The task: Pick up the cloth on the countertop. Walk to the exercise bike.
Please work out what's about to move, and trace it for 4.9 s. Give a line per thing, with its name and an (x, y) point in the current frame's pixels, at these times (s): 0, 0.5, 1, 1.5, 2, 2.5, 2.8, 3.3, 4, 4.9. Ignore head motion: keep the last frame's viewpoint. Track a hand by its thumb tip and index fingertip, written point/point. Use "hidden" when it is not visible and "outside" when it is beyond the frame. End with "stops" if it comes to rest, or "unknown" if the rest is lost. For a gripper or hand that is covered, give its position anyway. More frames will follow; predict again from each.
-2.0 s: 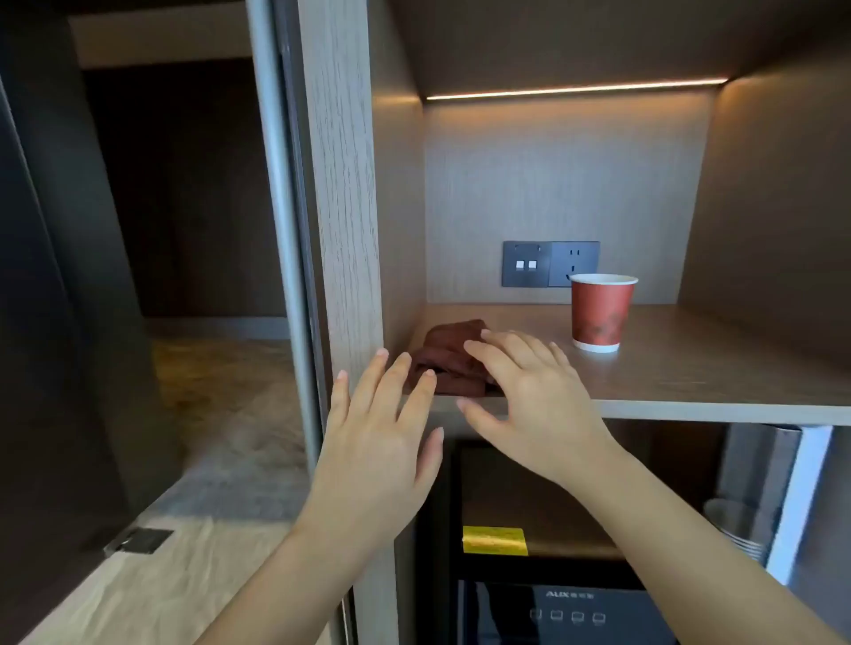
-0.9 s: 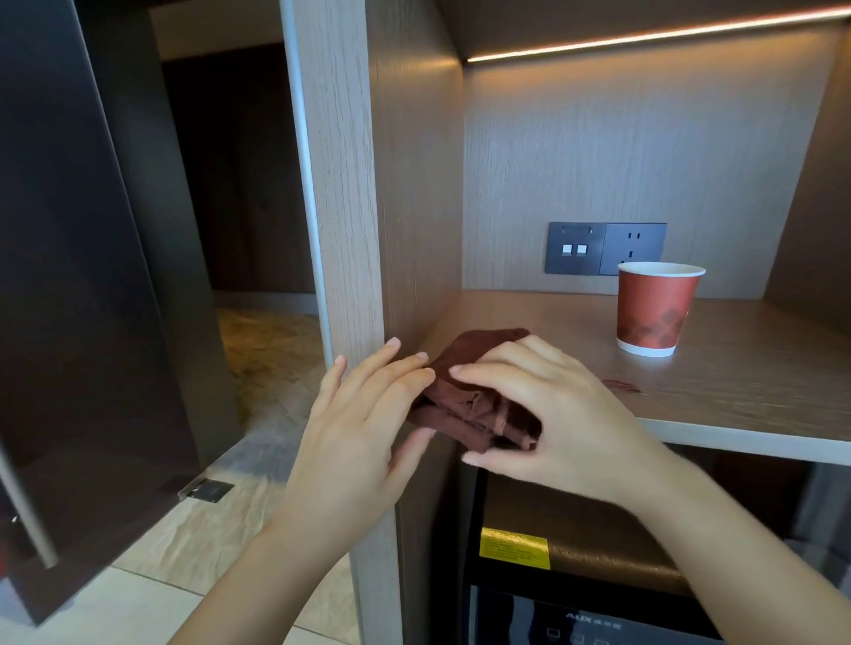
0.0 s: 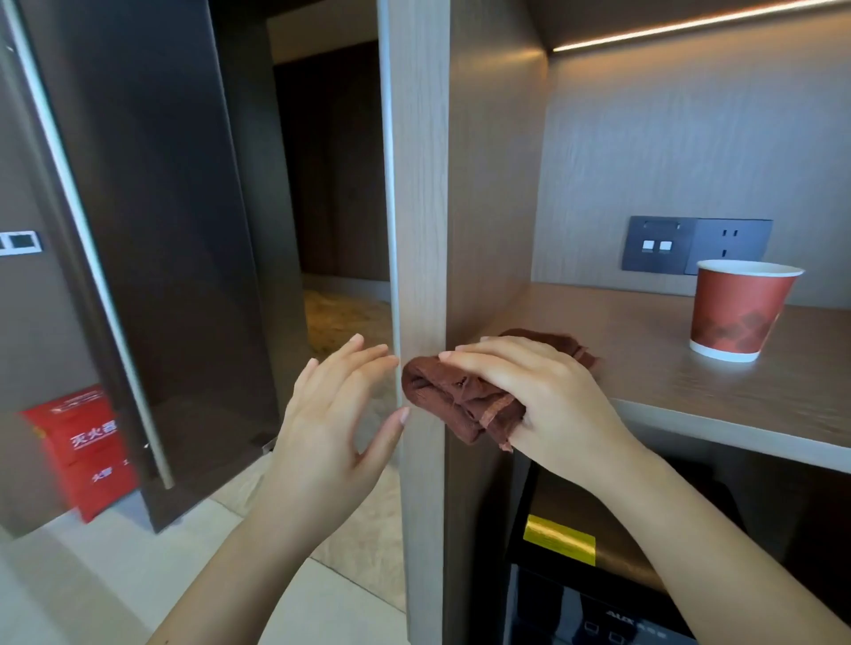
brown cloth: (479, 390) (351, 595) hidden hidden hidden hidden hidden hidden hidden hidden
left hand: (408, 411)/(400, 363) (213, 604)/(215, 534) unknown
right hand: (465, 397)/(444, 355) (321, 527)/(325, 496) unknown

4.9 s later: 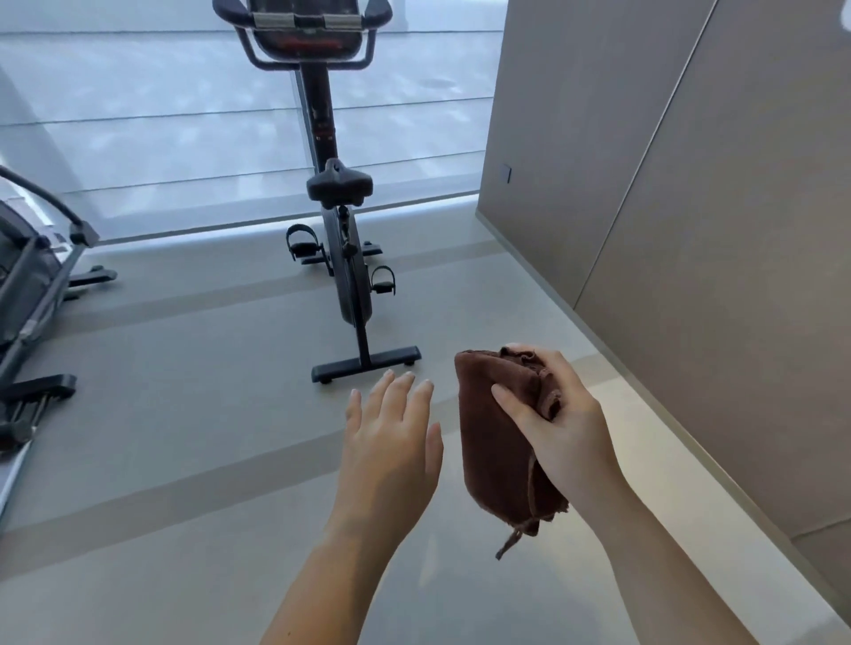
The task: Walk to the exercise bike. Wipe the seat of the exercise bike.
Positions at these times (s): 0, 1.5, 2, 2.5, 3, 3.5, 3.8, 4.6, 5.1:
brown cloth: (507, 436) (352, 149) (361, 139) (344, 159) (338, 154) (341, 163) (329, 163) (336, 166) (336, 166)
left hand: (426, 433)/(422, 393) (322, 168)/(319, 154) (326, 164)/(321, 152) (314, 174)/(313, 166) (309, 174)/(312, 166) (312, 168)/(314, 159) (308, 168)/(309, 159) stops
right hand: (491, 389)/(500, 356) (348, 141)/(349, 125) (357, 131)/(359, 120) (346, 165)/(341, 149) (314, 162)/(327, 160) (321, 162)/(334, 160) (320, 163)/(327, 154) (321, 170)/(326, 164) (322, 166)/(328, 165)

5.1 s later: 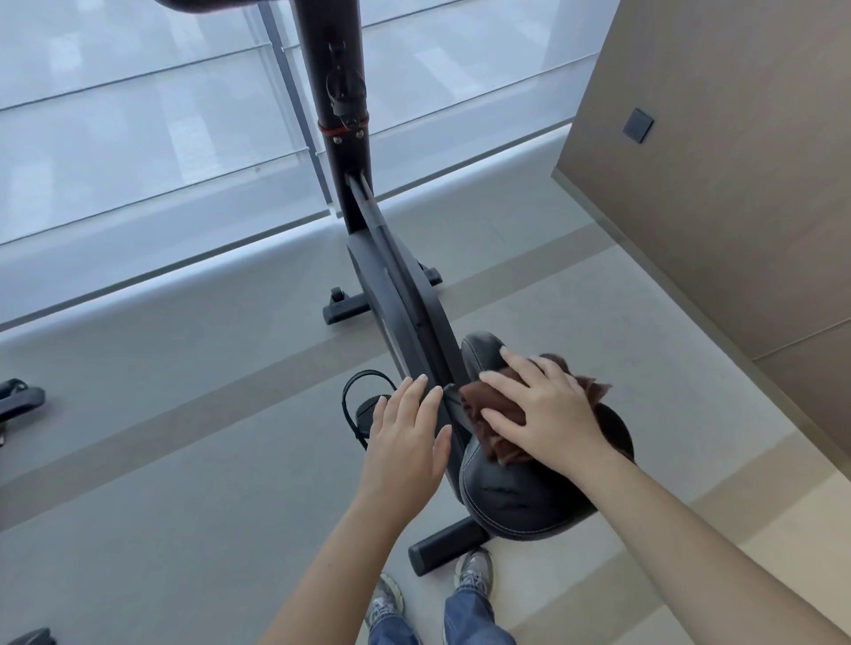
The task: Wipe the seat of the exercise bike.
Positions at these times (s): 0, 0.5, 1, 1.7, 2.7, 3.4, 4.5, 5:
brown cloth: (525, 406) (546, 408) (552, 404) (584, 432) (526, 491) (547, 490) (558, 445) (517, 442)
left hand: (440, 431)/(433, 394) (470, 431)/(465, 392) (477, 392)/(485, 353) (486, 403)/(507, 371) (487, 406)/(509, 371) (495, 404)/(518, 366) (481, 376)/(518, 335) (475, 358)/(510, 331)
right hand: (485, 411)/(484, 377) (512, 391)/(513, 354) (500, 376)/(510, 335) (547, 394)/(581, 370) (486, 450)/(532, 441) (509, 448)/(559, 438) (527, 377)/(567, 379) (472, 412)/(527, 399)

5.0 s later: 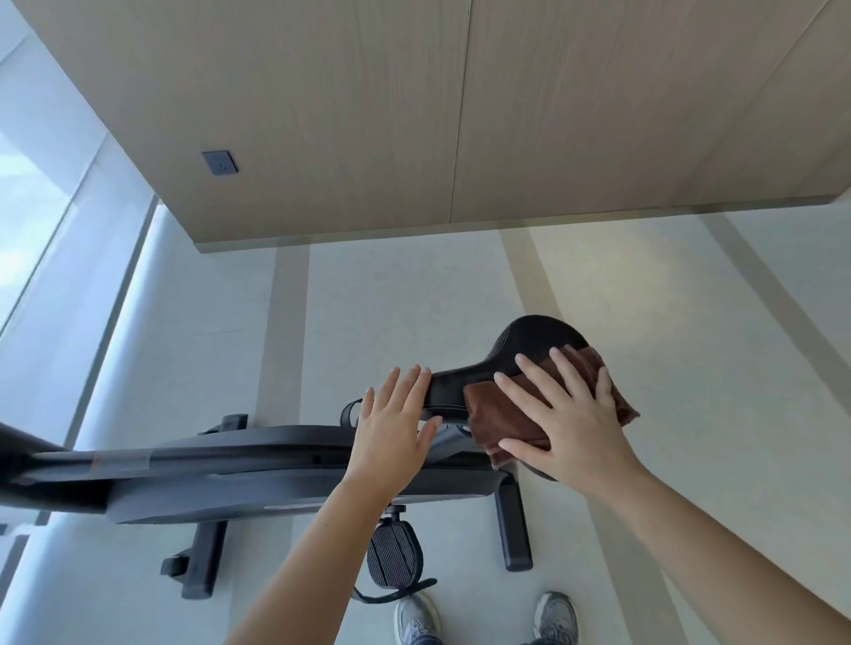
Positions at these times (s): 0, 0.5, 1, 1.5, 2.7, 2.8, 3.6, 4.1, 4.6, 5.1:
brown cloth: (543, 404) (510, 384) (538, 357) (548, 349) (561, 390) (559, 391) (512, 411) (503, 423) (508, 424) (542, 446)
left hand: (436, 409)/(423, 362) (443, 407)/(429, 359) (478, 407)/(465, 353) (491, 413)/(476, 354) (488, 417)/(472, 363) (487, 415)/(475, 359) (421, 405)/(425, 354) (420, 405)/(425, 355) (422, 405)/(429, 354) (468, 411)/(476, 357)
right hand: (501, 435)/(500, 378) (476, 398)/(478, 362) (514, 351)/(519, 321) (534, 332)/(544, 301) (533, 384)/(550, 343) (533, 381)/(547, 339) (488, 400)/(524, 381) (478, 418)/(485, 365) (496, 398)/(507, 369) (532, 420)/(542, 384)

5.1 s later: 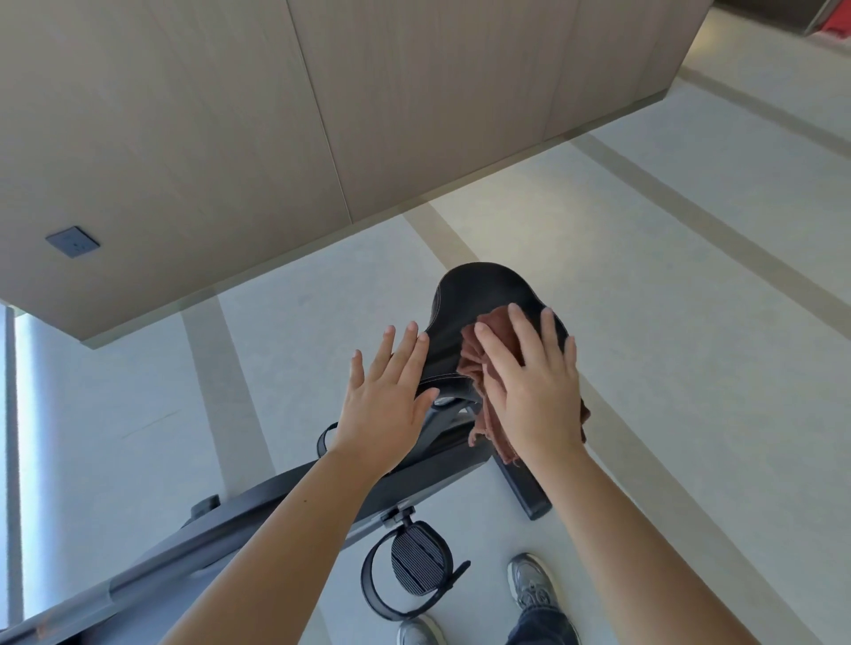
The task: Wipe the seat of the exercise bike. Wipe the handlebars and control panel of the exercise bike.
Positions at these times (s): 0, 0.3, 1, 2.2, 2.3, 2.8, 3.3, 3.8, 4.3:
brown cloth: (512, 383) (542, 344) (542, 297) (556, 326) (560, 341) (578, 352) outside hidden hidden
left hand: (431, 381)/(417, 326) (481, 359)/(464, 305) (505, 328)/(482, 299) (505, 328)/(480, 299) (506, 328)/(482, 299) (482, 344)/(443, 303) outside unknown
right hand: (493, 364)/(488, 325) (534, 305)/(535, 269) (515, 273)/(503, 237) (534, 313)/(536, 265) (538, 327)/(543, 279) (559, 337)/(550, 288) outside/(399, 536) unknown

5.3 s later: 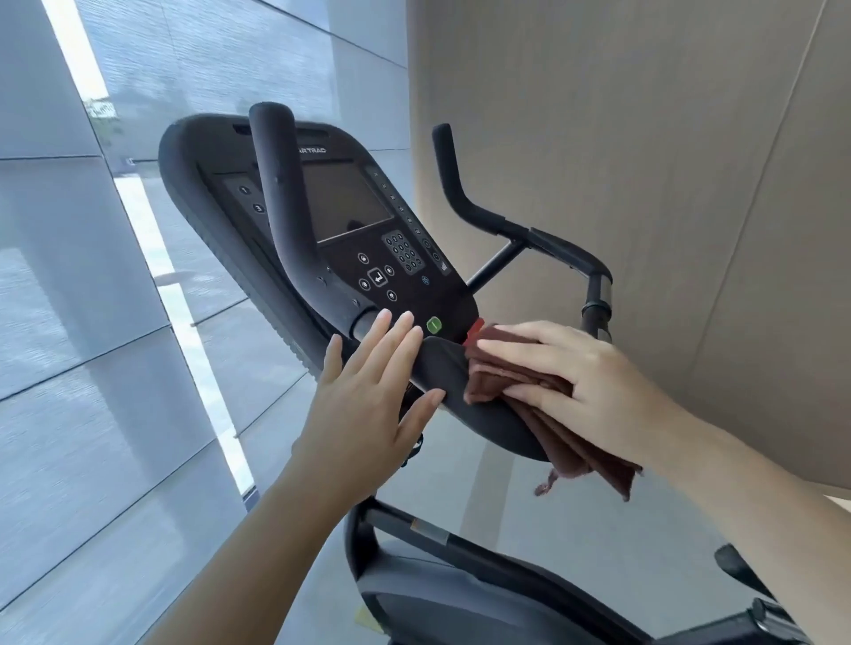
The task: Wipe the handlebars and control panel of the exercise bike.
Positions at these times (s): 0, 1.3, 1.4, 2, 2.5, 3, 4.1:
brown cloth: (543, 399) (509, 414) (526, 429) (513, 429) (580, 418) (583, 393) (480, 401)
left hand: (439, 383)/(417, 331) (416, 383)/(414, 331) (415, 386)/(414, 332) (417, 387)/(414, 332) (462, 398)/(443, 341) (504, 388)/(466, 342) (423, 383)/(416, 331)
right hand: (505, 385)/(477, 340) (454, 364)/(464, 321) (490, 382)/(491, 344) (485, 368)/(493, 335) (553, 378)/(548, 348) (552, 346)/(539, 327) (459, 347)/(453, 313)

